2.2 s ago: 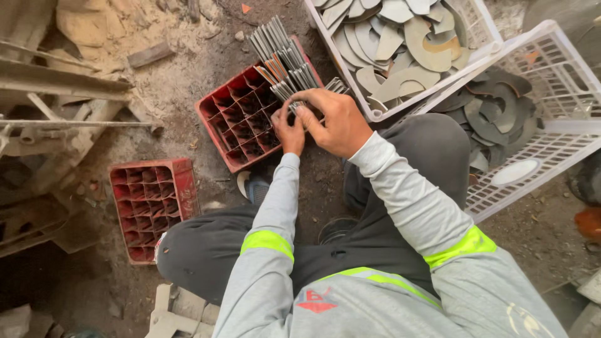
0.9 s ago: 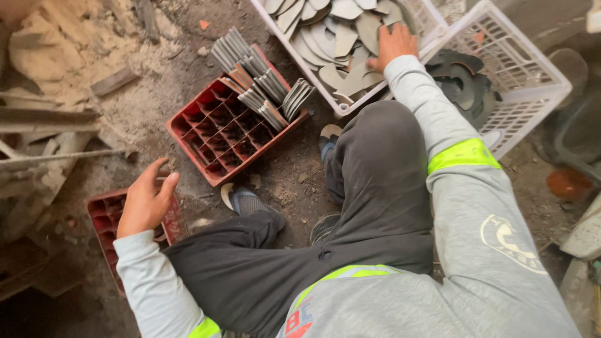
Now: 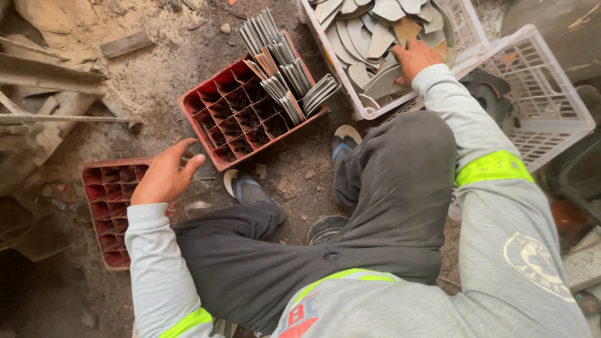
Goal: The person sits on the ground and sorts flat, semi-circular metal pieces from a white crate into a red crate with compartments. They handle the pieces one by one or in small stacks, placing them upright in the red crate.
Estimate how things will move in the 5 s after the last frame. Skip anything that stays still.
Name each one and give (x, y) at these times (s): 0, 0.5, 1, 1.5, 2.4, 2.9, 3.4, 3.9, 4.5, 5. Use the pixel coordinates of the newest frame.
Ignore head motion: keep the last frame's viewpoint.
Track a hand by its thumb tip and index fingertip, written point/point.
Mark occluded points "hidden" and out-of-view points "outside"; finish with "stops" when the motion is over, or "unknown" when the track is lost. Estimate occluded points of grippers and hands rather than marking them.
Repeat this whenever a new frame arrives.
stack of light curved metal plates: (383, 83) (277, 96) (232, 121) (236, 112) (204, 138) (207, 144) (218, 145) (229, 141) (256, 125) (245, 134)
dark curved metal plate: hidden hidden hidden hidden hidden (439, 136) (421, 156) (453, 125) (347, 25) (240, 104)
left hand: (203, 157)/(193, 138) (248, 111)/(268, 89) (198, 116)/(198, 106) (189, 109)/(209, 95) (168, 123)/(170, 95) (175, 129)/(176, 106) (191, 131)/(189, 107) (209, 127)/(209, 102) (216, 109)/(219, 104) (201, 112)/(207, 96)
right hand: (398, 82)/(395, 51) (306, 107)/(305, 89) (266, 116)/(277, 74) (250, 128)/(241, 108) (409, 55)/(416, 29) (436, 141)/(454, 127) (421, 165)/(427, 155) (463, 121)/(471, 113) (338, 4)/outside (260, 108)/(248, 98)

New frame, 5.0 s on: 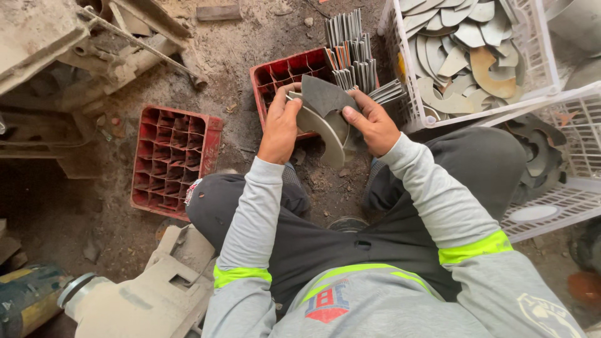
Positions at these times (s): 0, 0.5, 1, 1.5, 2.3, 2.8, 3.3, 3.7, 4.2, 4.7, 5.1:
stack of light curved metal plates: (319, 127) (313, 107) (316, 117) (325, 84) (359, 103) (357, 102) (362, 106) (362, 106) (362, 106) hidden hidden
dark curved metal plate: (329, 101) (317, 106) (320, 116) (330, 84) (363, 103) (361, 102) hidden hidden hidden hidden hidden
rust-stained curved metal plate: (488, 77) (488, 77) (488, 77) (488, 77) (488, 77) (488, 77) (488, 77) (479, 75) (522, 58) (523, 39) (376, 91)
light curved metal plate: hidden hidden hidden hidden hidden hidden (460, 70) (460, 70) (455, 71) (431, 71) (370, 92)
left hand: (296, 98)/(305, 88) (295, 94)/(299, 78) (304, 99)/(307, 84) (310, 72)/(310, 47) (348, 111)/(342, 91) (347, 111)/(329, 90) (284, 115)/(280, 98) (370, 121)/(370, 109) (456, 82)/(442, 63) (406, 71)/(403, 77) (334, 83)/(349, 78)
right hand: (345, 108)/(336, 98) (329, 130)/(320, 101) (324, 136)/(316, 106) (343, 120)/(338, 73) (403, 78)/(398, 57) (388, 88)/(390, 68) unknown

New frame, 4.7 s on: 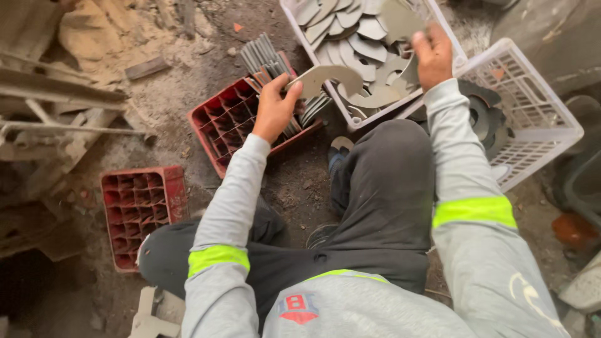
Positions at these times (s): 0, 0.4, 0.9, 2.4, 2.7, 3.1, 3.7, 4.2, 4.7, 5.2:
rust-stained curved metal plate: (402, 21) (262, 117) (236, 144) (278, 151) (267, 156) (268, 159) (253, 148) (246, 153) (247, 134) (227, 83)
light curved metal plate: (327, 75) (259, 119) (232, 146) (275, 156) (266, 160) (267, 161) (251, 151) (243, 156) (245, 136) (226, 85)
dark curved metal plate: hidden hidden hidden (405, 78) (271, 144) (271, 148) (257, 148) (249, 153) (250, 133) (229, 83)
left hand: (302, 82)/(305, 87) (222, 120)/(240, 109) (216, 139)/(220, 114) (242, 139)/(247, 138) (240, 139)/(250, 133) (243, 141)/(251, 129) (238, 137)/(243, 118) (226, 139)/(236, 119) (237, 120)/(228, 106) (221, 70)/(209, 55)
right hand: (411, 34)/(409, 36) (278, 127)/(272, 110) (252, 176)/(233, 148) (415, 116)/(421, 94) (287, 153)/(283, 148) (283, 158)/(271, 143) (277, 172)/(266, 153) (269, 196)/(251, 165) (322, 107)/(310, 94) (301, 128)/(295, 116)

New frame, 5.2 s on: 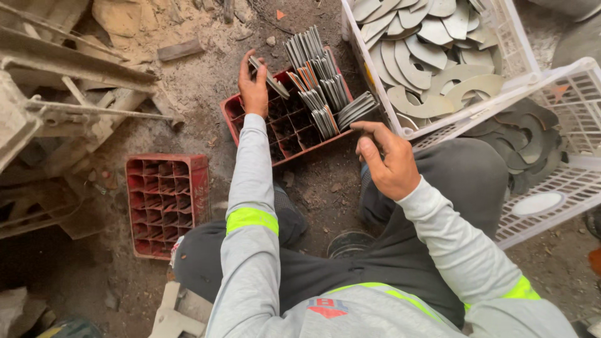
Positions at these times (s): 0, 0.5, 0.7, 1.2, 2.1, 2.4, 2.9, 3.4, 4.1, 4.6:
rust-stained curved metal plate: (270, 77) (266, 52) (276, 52) (283, 51) (258, 40) (274, 50) (283, 57) (258, 50) (287, 69) (291, 67)
light curved metal plate: (269, 79) (264, 54) (275, 54) (281, 52) (256, 41) (272, 52) (281, 58) (256, 51) (285, 70) (289, 68)
dark curved metal plate: (272, 77) (268, 52) (277, 52) (283, 51) (260, 40) (275, 50) (284, 56) (259, 49) (288, 69) (292, 67)
left hand: (266, 63)/(254, 45) (260, 40)/(250, 25) (272, 36)/(262, 21) (283, 39)/(275, 23) (248, 22)/(241, 8) (265, 32)/(260, 18) (273, 39)/(268, 28) (254, 41)/(243, 25) (288, 60)/(281, 45) (295, 62)/(288, 45)
right hand: (362, 140)/(355, 126) (340, 150)/(337, 134) (339, 154)/(336, 136) (337, 161)/(333, 140) (338, 168)/(332, 144) (338, 168)/(333, 145) (336, 170)/(330, 147) (339, 172)/(333, 148) (312, 134)/(314, 117) (300, 77)/(303, 61)

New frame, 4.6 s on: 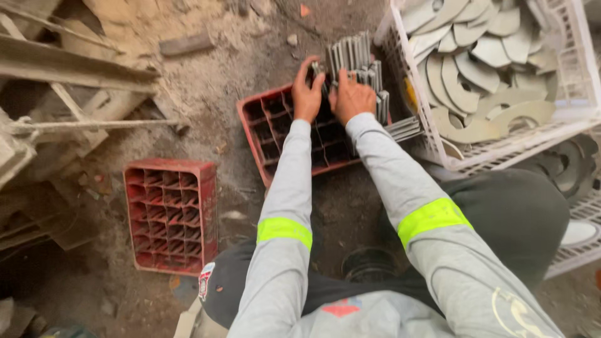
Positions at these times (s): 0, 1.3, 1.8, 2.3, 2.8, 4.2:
stack of light curved metal plates: hidden (462, 78) (464, 72) (471, 73) (371, 138) (286, 207)
left hand: (323, 68)/(316, 49) (275, 177)/(272, 151) (334, 200)/(328, 174) (363, 210)/(360, 180) (388, 209)/(371, 168) (250, 196)/(261, 167)
right hand: (329, 86)/(334, 69) (555, 173)/(551, 171) (430, 100)/(454, 79) (484, 86)/(497, 86) (392, 152)/(391, 159) (521, 214)/(536, 192)

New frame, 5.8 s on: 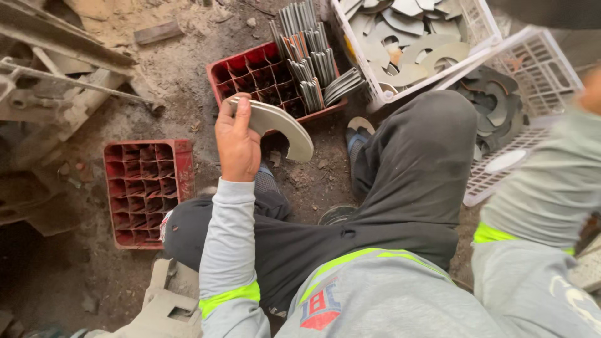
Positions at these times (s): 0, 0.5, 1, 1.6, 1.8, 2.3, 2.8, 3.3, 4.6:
red compartment crate: (272, 83) (272, 83) (272, 83) (272, 83) (272, 83) (272, 83) (274, 86) (279, 115) (271, 107)
stack of light curved metal plates: (277, 122) (280, 123) (277, 123) (258, 108) (258, 108) (241, 103) (184, 123) (238, 100) (260, 70)
dark curved metal plate: hidden (289, 101) (277, 111) (261, 107) (261, 107) (242, 102) (185, 122) (240, 99) (262, 69)
left hand: (241, 100)/(245, 96) (250, 98)/(255, 88) (253, 98)/(255, 86) (235, 97)/(244, 83) (239, 97)/(246, 80) (214, 90)/(209, 69) (161, 113)/(141, 91) (227, 85)/(208, 72) (261, 60)/(252, 40)

